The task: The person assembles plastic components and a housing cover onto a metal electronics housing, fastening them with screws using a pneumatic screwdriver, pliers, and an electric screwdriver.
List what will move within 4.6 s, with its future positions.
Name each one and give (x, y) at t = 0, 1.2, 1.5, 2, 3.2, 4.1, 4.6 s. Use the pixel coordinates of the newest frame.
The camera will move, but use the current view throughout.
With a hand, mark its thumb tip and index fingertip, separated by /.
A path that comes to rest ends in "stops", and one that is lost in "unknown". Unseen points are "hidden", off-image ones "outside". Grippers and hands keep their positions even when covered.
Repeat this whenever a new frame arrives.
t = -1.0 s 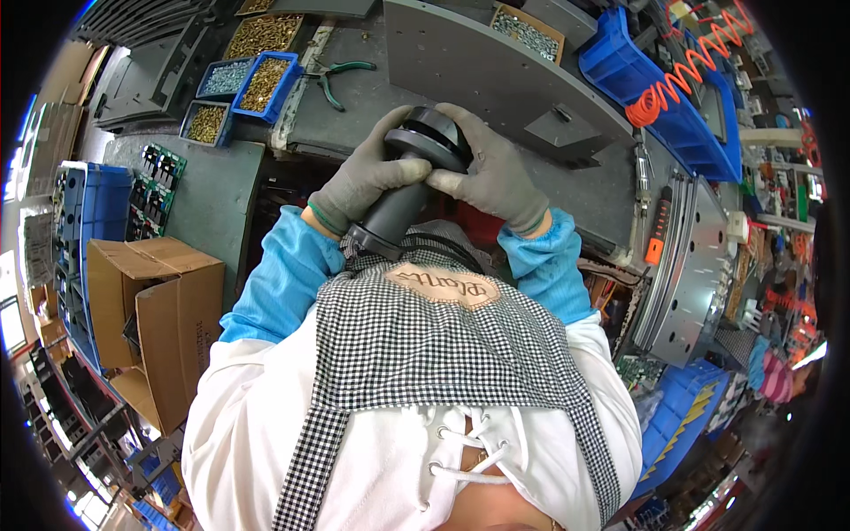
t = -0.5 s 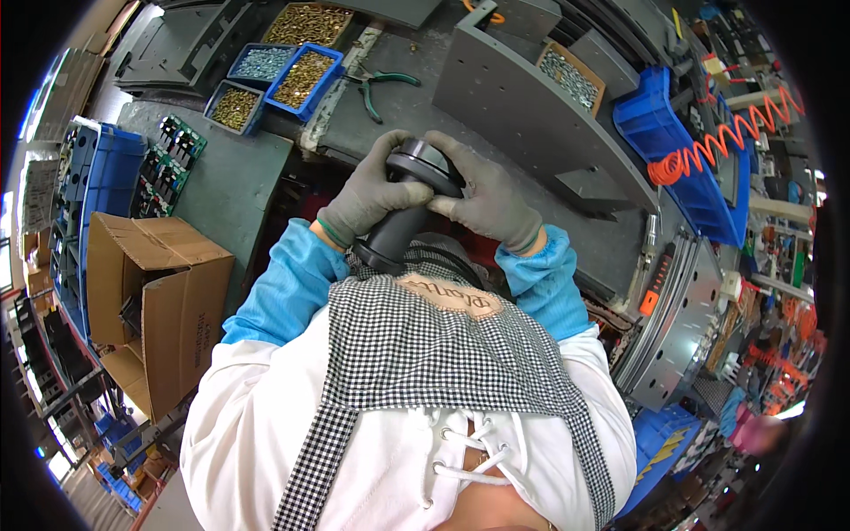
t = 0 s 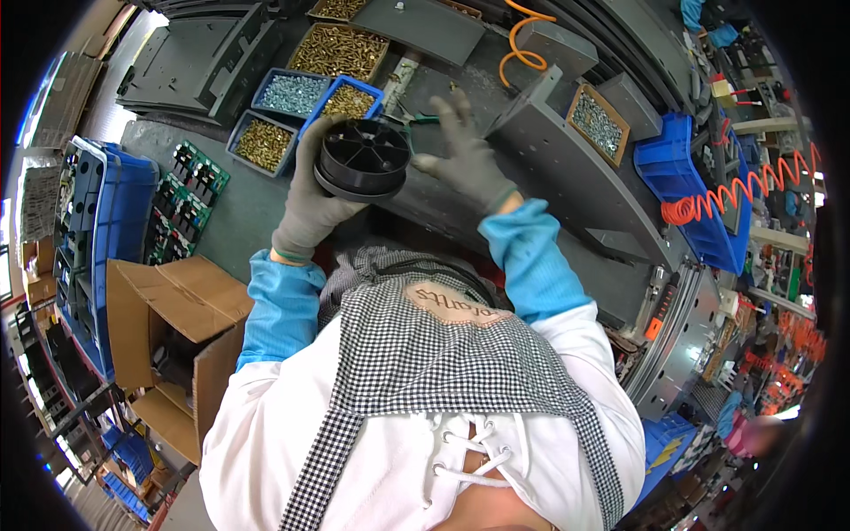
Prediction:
black cylindrical plastic component: (363, 161) (379, 108) (377, 118) (383, 124) (415, 104) (404, 109) (405, 121)
green-handled needle-nose pliers: (414, 122) (448, 144) (437, 152) (434, 166) (416, 178) (475, 172) (464, 188)
left hand: (381, 202)/(341, 120) (361, 154)/(397, 68) (359, 161)/(400, 77) (368, 168)/(411, 81) (407, 126)/(415, 72) (408, 133)/(399, 70) (405, 145)/(410, 81)
right hand: (412, 162)/(433, 101) (443, 166)/(455, 136) (445, 188)/(455, 162) (442, 197)/(456, 161) (426, 211)/(443, 188) (463, 210)/(500, 180) (455, 227)/(479, 199)

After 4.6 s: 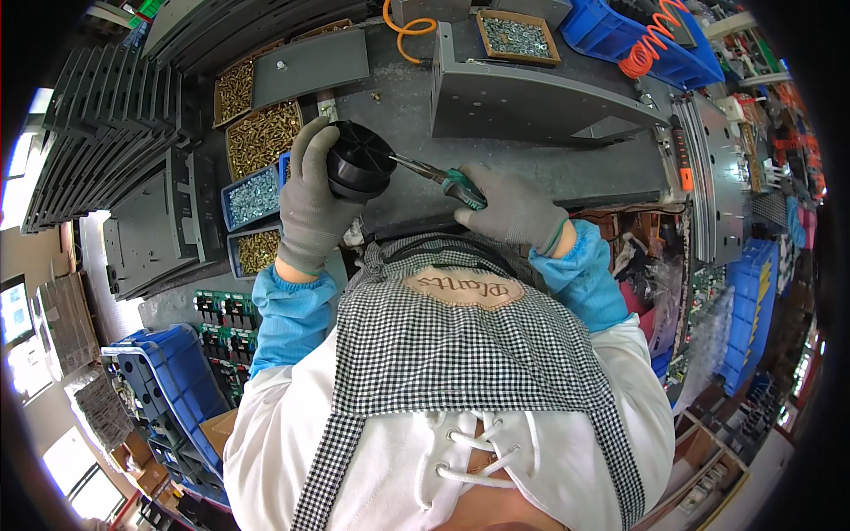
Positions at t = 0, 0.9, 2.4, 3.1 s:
black cylindrical plastic component: (357, 162) (383, 185) (382, 183) (379, 197)
green-handled needle-nose pliers: (446, 179) (446, 176) (433, 194) (452, 179)
left hand: (373, 179)/(335, 129) (397, 215)/(367, 146) (388, 203)/(369, 143) (398, 220)/(343, 166)
right hand: (463, 216)/(466, 177) (456, 213)/(454, 175) (448, 232)/(439, 200) (448, 214)/(445, 179)

